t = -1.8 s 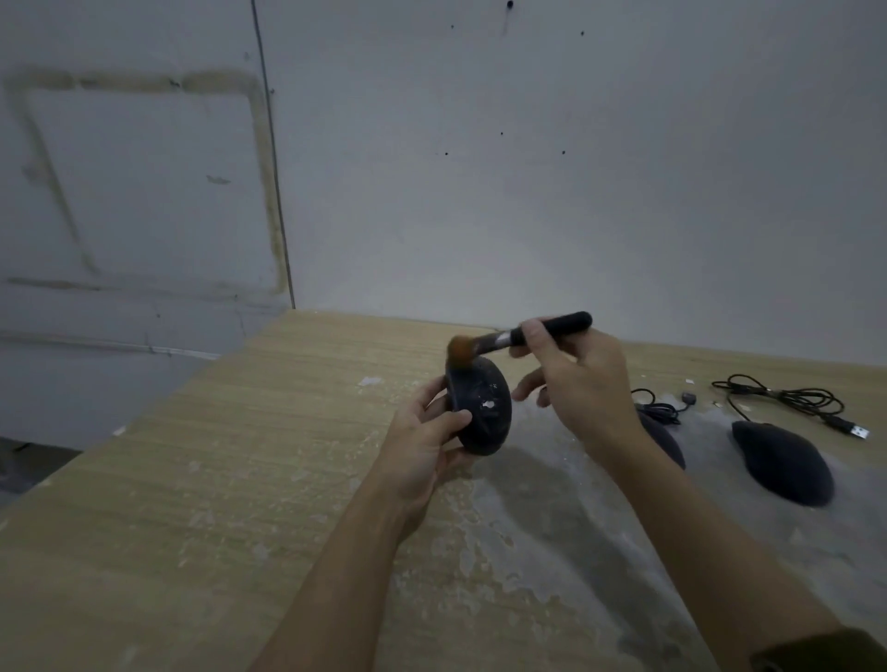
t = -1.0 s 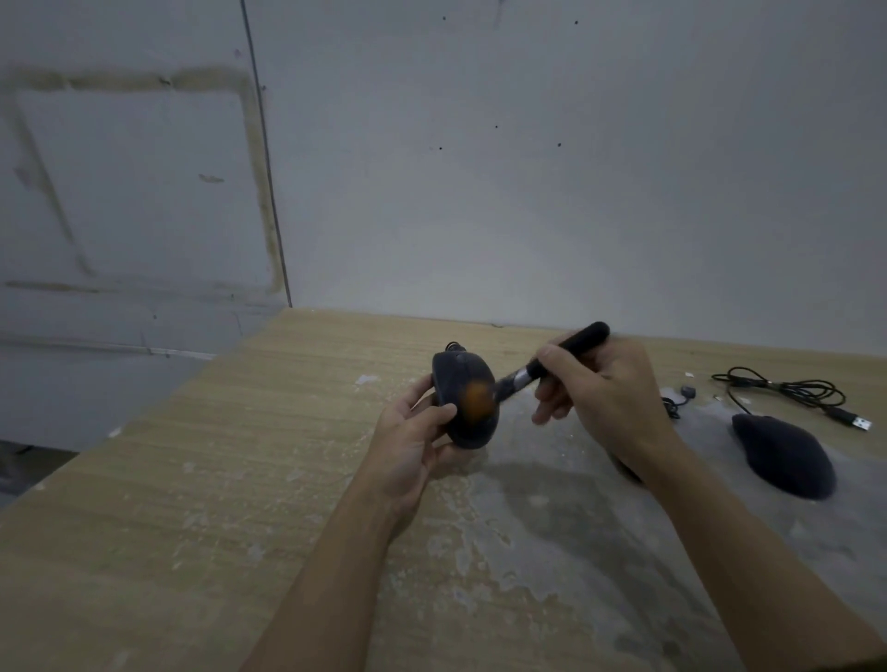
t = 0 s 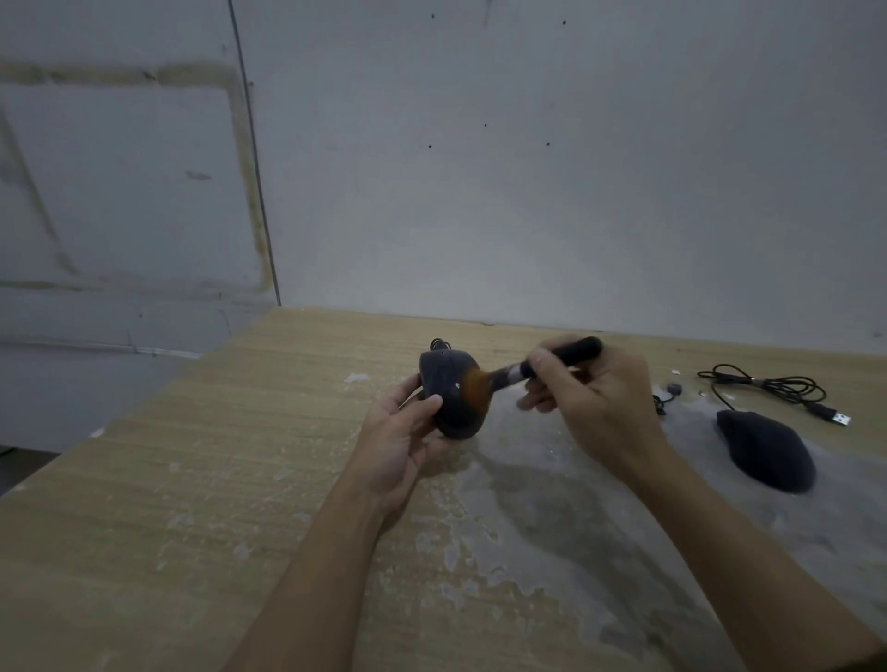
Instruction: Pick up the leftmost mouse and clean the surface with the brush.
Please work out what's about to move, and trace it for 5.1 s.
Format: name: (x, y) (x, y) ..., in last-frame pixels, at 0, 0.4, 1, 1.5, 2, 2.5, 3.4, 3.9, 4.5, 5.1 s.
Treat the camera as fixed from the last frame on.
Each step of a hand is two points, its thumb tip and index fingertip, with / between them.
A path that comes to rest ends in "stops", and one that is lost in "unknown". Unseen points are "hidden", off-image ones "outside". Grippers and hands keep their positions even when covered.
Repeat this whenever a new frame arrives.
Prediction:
black wired mouse with white mark: (453, 394) (456, 395) (461, 396) (472, 411) (464, 401) (458, 390) (455, 383) (450, 389) (454, 394) (467, 387)
black brush with orange bristles: (532, 366) (525, 359) (510, 373) (507, 362) (522, 341) (547, 321) (543, 350) (552, 368) (556, 348) (520, 367)
left hand: (441, 401)/(439, 369) (445, 404)/(440, 363) (455, 418)/(441, 356) (469, 428)/(458, 369) (469, 437)/(453, 364) (465, 430)/(446, 354) (450, 395)/(464, 366) (442, 383)/(452, 358) (452, 396)/(444, 342) (487, 417)/(446, 341)
right hand: (528, 353)/(518, 367) (523, 336)/(512, 362) (514, 346)/(504, 364) (510, 349)/(498, 353) (526, 328)/(516, 333) (558, 298)/(539, 320) (548, 320)/(536, 343) (552, 333)/(542, 359) (558, 328)/(542, 351) (508, 344)/(502, 365)

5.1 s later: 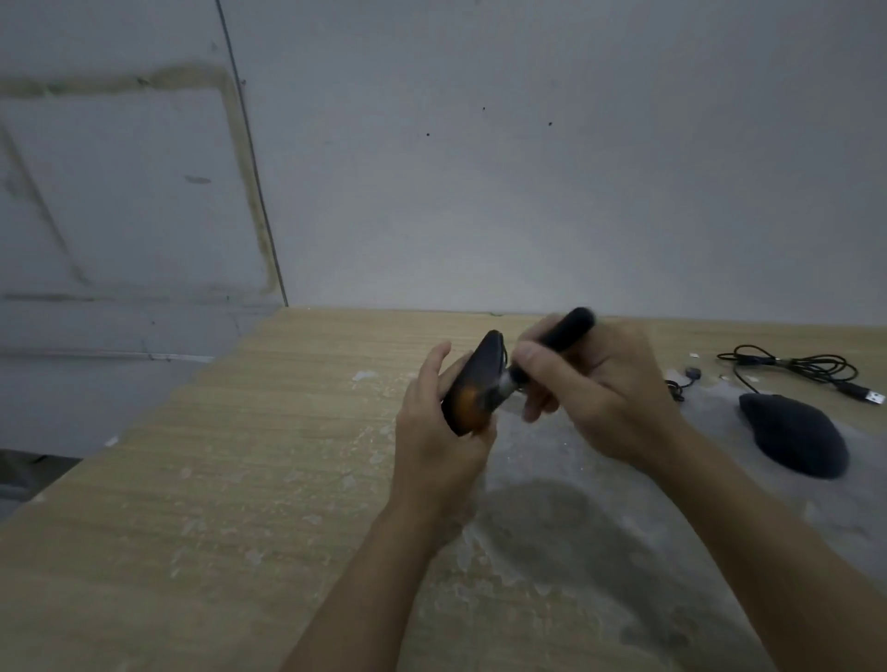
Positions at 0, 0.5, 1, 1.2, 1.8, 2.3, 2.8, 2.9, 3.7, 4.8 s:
black wired mouse with white mark: (474, 382) (467, 385) (462, 381) (459, 384) (477, 391) (472, 385) (458, 387) (462, 384) (439, 386) (454, 391)
black brush with orange bristles: (527, 362) (527, 346) (538, 338) (508, 361) (569, 324) (571, 324) (547, 335) (544, 334) (542, 330) (556, 355)
left hand: (497, 412)/(451, 336) (477, 411)/(439, 332) (477, 410)/(436, 331) (471, 413)/(432, 333) (487, 413)/(454, 332) (483, 408)/(448, 332) (430, 379)/(456, 369) (435, 378)/(460, 370) (420, 376)/(452, 367) (430, 377)/(449, 372)
right hand: (513, 338)/(508, 360) (522, 331)/(514, 348) (521, 319)/(514, 334) (498, 338)/(492, 350) (569, 298)/(554, 322) (573, 303)/(558, 322) (552, 320)/(541, 322) (548, 320)/(538, 320) (543, 322)/(532, 323) (566, 330)/(553, 347)

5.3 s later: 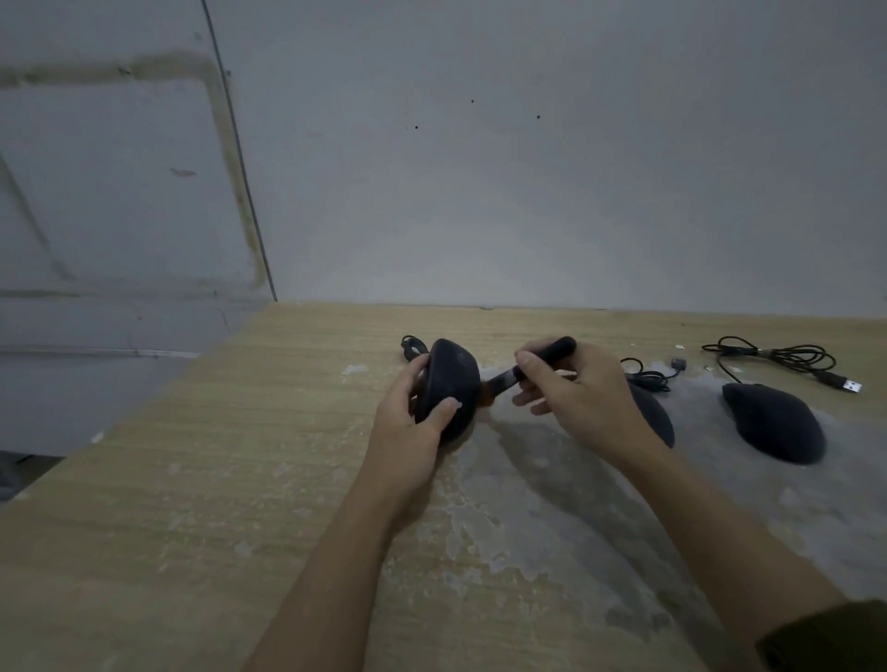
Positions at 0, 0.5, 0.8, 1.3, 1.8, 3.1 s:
black wired mouse with white mark: (449, 389) (484, 408) (486, 407) (476, 412) (474, 402) (552, 409)
black brush with orange bristles: (523, 370) (536, 350) (534, 356) (562, 324) (573, 328) outside
left hand: (456, 393)/(442, 343) (506, 419)/(462, 351) (507, 423)/(451, 347) (471, 407)/(455, 363) (498, 407)/(459, 369) outside/(877, 402)
right hand: (520, 350)/(516, 355) (535, 342)/(526, 336) (539, 320)/(524, 347) (567, 294)/(555, 314) (578, 299)/(566, 319) outside

